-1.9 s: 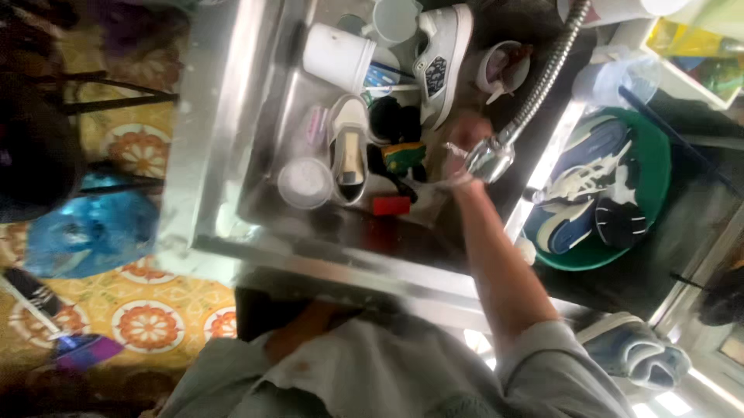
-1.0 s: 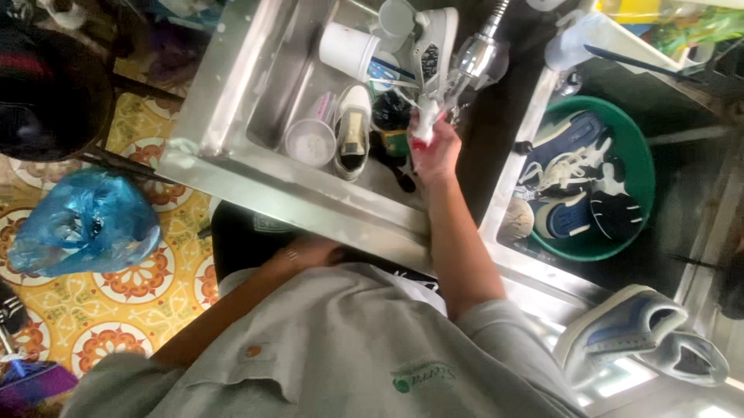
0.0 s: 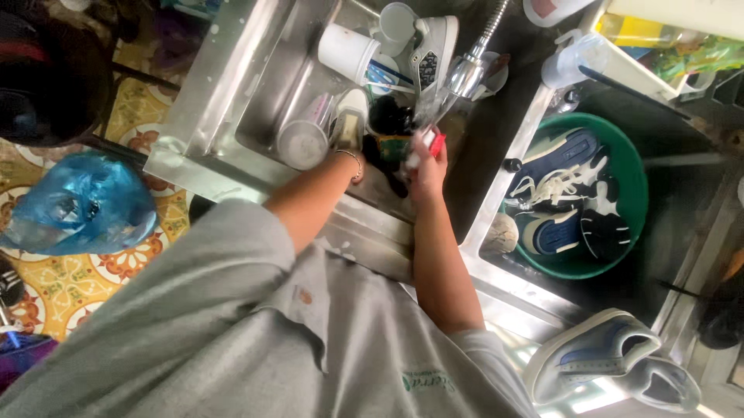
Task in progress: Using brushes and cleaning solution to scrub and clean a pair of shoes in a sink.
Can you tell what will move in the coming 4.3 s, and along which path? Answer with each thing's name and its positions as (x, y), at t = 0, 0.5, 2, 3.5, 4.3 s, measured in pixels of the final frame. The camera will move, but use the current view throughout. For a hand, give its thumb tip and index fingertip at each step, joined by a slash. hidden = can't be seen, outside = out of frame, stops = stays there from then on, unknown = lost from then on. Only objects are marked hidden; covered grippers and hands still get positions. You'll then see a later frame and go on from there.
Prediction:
red scrub brush: (429, 143) (427, 150) (484, 130) hidden (417, 183)
white sneaker with tan sole: (349, 121) (384, 137) (403, 137) (231, 117) (371, 198)
left hand: (370, 173)/(360, 161) (360, 133)/(351, 120) (503, 10)/outside (232, 149)/(190, 119) (367, 222)/(347, 175)
right hand: (413, 134)/(433, 127) (419, 131)/(414, 140) (437, 122)/(449, 133) (304, 157)/(322, 159) (417, 205)/(447, 162)

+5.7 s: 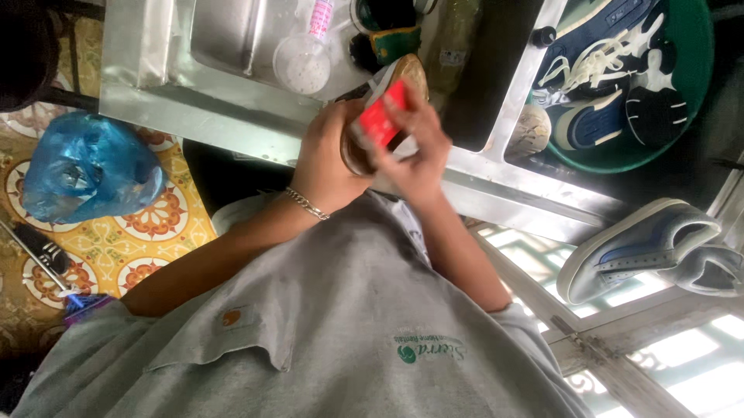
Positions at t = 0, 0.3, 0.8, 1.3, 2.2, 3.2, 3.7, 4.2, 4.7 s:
red scrub brush: (382, 116) (423, 113) (397, 121) (383, 127) (375, 138) (373, 123) (405, 106) (398, 117) (382, 137)
right hand: (362, 138)/(383, 105) (413, 121)/(423, 95) (376, 123)/(390, 115) (368, 131)/(375, 119) (354, 132)/(371, 120) (361, 137)/(384, 111) (377, 127)/(401, 103) (366, 137)/(390, 110) (373, 145)/(403, 119)

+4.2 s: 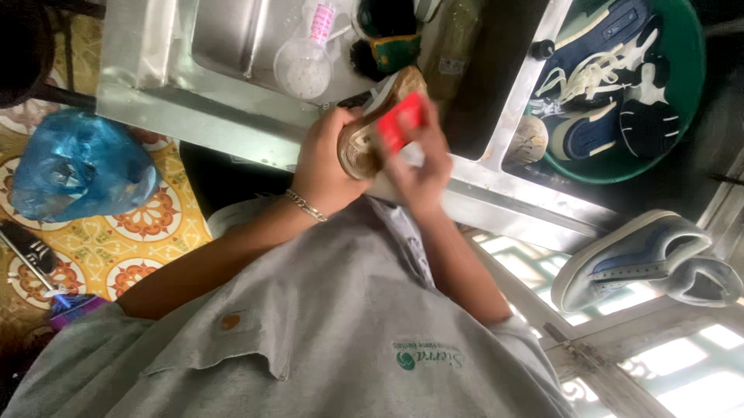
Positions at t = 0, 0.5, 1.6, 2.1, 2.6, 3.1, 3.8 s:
red scrub brush: (400, 123) (383, 143) (428, 124) (381, 148) (383, 131) (419, 106) (343, 149)
left hand: (370, 162)/(362, 120) (372, 161)/(358, 123) (365, 165)/(356, 120) (371, 160)/(352, 120) (368, 163)/(354, 121) (371, 177)/(357, 119) (370, 171)/(355, 116)
right hand: (367, 143)/(392, 116) (375, 150)/(405, 125) (402, 148)/(419, 126) (360, 172)/(378, 144) (372, 140)/(394, 120) (385, 130)/(405, 113) (343, 158)/(357, 143)

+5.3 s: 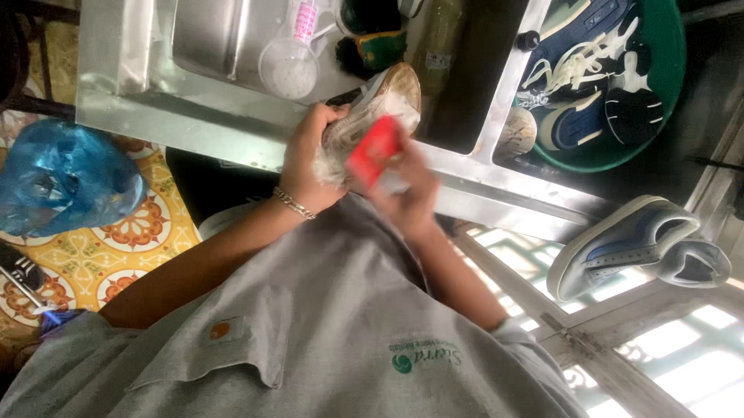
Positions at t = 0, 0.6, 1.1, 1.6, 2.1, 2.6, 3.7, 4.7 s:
red scrub brush: (373, 151) (375, 156) (443, 95) (304, 56) (344, 73) (397, 94) (419, 93) (354, 118)
white sneaker with tan sole: (367, 122) (369, 119) (323, 112) (122, 80) (132, 93) (264, 140) (327, 153) (312, 171)
left hand: (364, 144)/(340, 119) (370, 158)/(341, 111) (331, 169)/(295, 105) (161, 136)/(58, 70) (173, 153)/(94, 110) (258, 187)/(231, 114) (310, 197)/(287, 139) (315, 204)/(293, 156)
right hand: (351, 171)/(366, 147) (358, 189)/(371, 157) (423, 107)/(435, 92) (316, 76)/(328, 33) (304, 80)/(316, 76) (391, 119)/(403, 80) (392, 105)/(401, 82) (355, 121)/(362, 109)

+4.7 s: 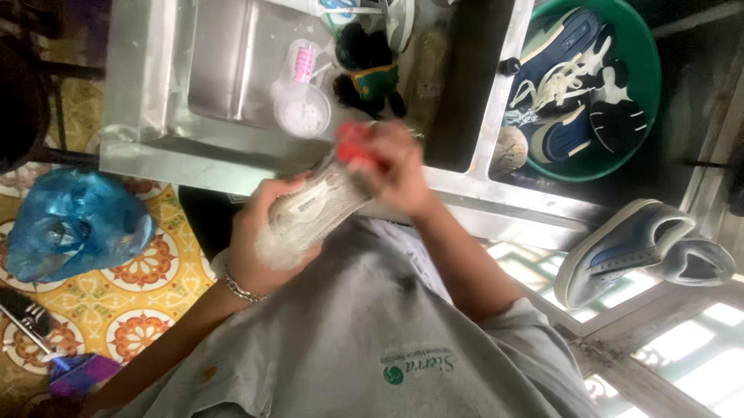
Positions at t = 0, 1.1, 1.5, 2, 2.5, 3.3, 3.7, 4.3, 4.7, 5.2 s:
red scrub brush: (357, 146) (397, 114) (391, 110) (377, 158) (376, 172) (395, 150) (397, 147) (388, 143) (357, 176) (388, 154)
white sneaker with tan sole: (322, 197) (328, 187) (331, 183) (324, 184) (333, 184) (350, 179) (352, 176) (346, 177) (352, 172) (337, 179)
left hand: (326, 228)/(304, 185) (319, 218)/(298, 177) (320, 220)/(298, 176) (322, 220)/(292, 172) (339, 224)/(305, 175) (355, 226)/(327, 171) (353, 220)/(327, 168) (349, 218)/(328, 173) (349, 207)/(333, 167) (339, 213)/(314, 174)
right hand: (358, 149)/(364, 138) (375, 147)/(377, 127) (373, 132)/(377, 114) (366, 182)/(369, 164) (371, 187)/(373, 166) (364, 180)/(368, 167) (383, 159)/(395, 149) (363, 163)/(369, 142) (351, 189)/(359, 171) (360, 183)/(374, 165)

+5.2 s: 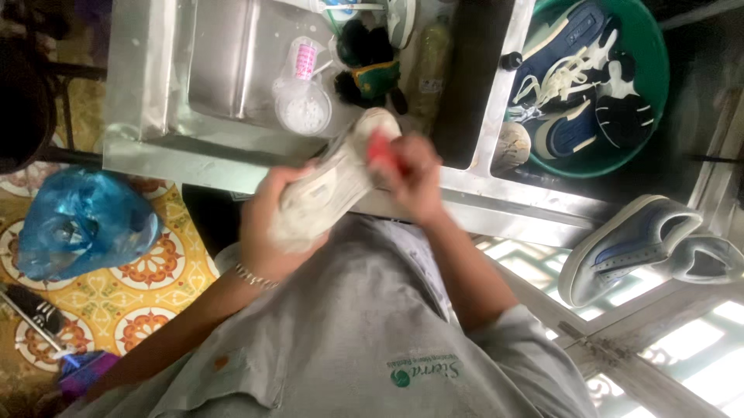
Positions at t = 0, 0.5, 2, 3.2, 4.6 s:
red scrub brush: (385, 154) (355, 154) (368, 161) (427, 79) (368, 93)
white sneaker with tan sole: (334, 180) (325, 185) (330, 177) (356, 115) (333, 116)
left hand: (336, 214)/(310, 175) (326, 211)/(299, 171) (325, 212)/(302, 174) (328, 171)/(286, 72) (301, 40)/(336, 51)
right hand: (357, 184)/(370, 166) (357, 151)/(365, 141) (365, 167)/(370, 157) (384, 117)/(420, 35) (365, 100)/(377, 70)

